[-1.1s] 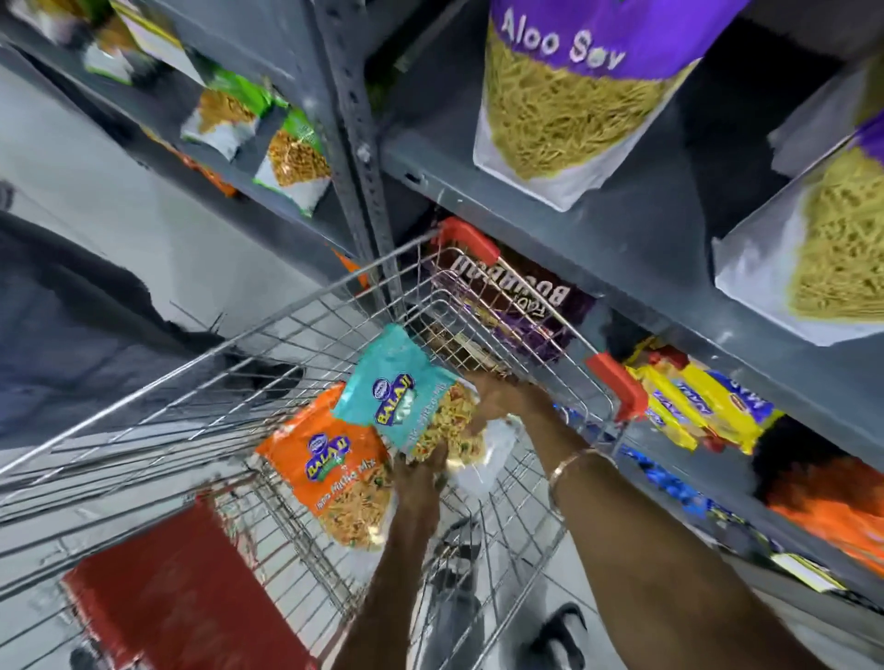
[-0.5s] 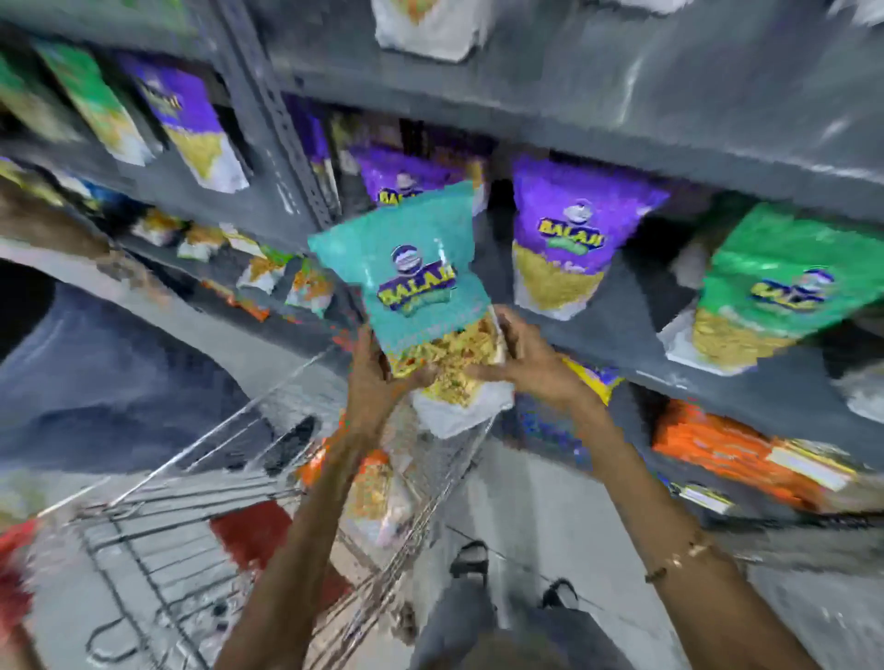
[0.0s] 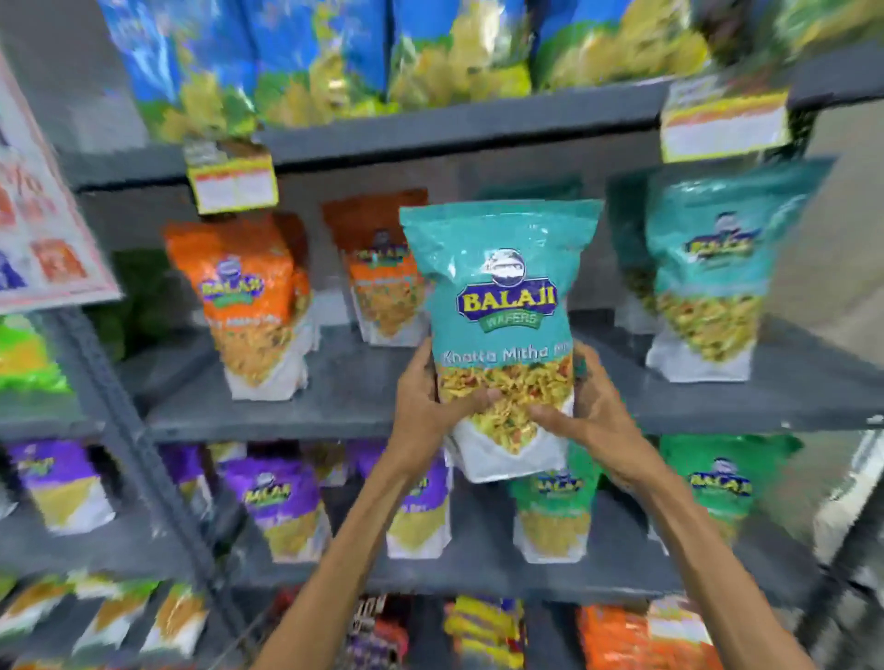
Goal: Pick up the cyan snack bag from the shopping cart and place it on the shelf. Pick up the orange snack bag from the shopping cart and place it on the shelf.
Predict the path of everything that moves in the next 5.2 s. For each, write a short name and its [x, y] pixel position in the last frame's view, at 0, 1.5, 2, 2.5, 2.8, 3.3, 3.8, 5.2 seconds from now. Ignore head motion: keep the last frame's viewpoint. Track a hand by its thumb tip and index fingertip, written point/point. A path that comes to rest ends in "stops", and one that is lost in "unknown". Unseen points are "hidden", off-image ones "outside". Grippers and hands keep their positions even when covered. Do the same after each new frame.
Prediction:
cyan Balaji Khatta Mitha snack bag: [504, 336] hidden hidden hidden hidden [534, 286] stops
orange Balaji Tikha Mitha snack bag: outside outside outside outside outside [333, 382] [366, 301] [375, 297]
left hand: [493, 409]/[467, 351] [320, 667]/[304, 649] unknown
right hand: [531, 418]/[548, 355] [345, 634]/[350, 613] outside outside outside [369, 434]/[392, 380] [385, 325]/[407, 288] [375, 376]/[407, 330]

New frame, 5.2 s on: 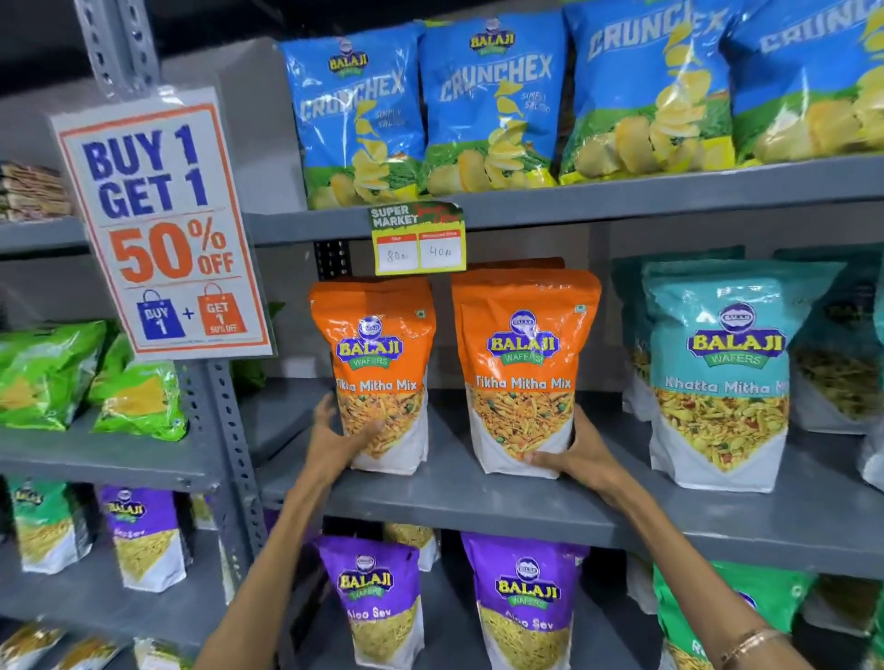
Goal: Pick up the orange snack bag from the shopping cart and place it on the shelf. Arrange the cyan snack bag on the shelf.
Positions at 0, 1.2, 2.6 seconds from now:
left hand: [391, 424]/[341, 398] [359, 427]/[320, 425] [749, 495]/[701, 440]
right hand: [522, 462]/[545, 408] [547, 457]/[581, 409] outside

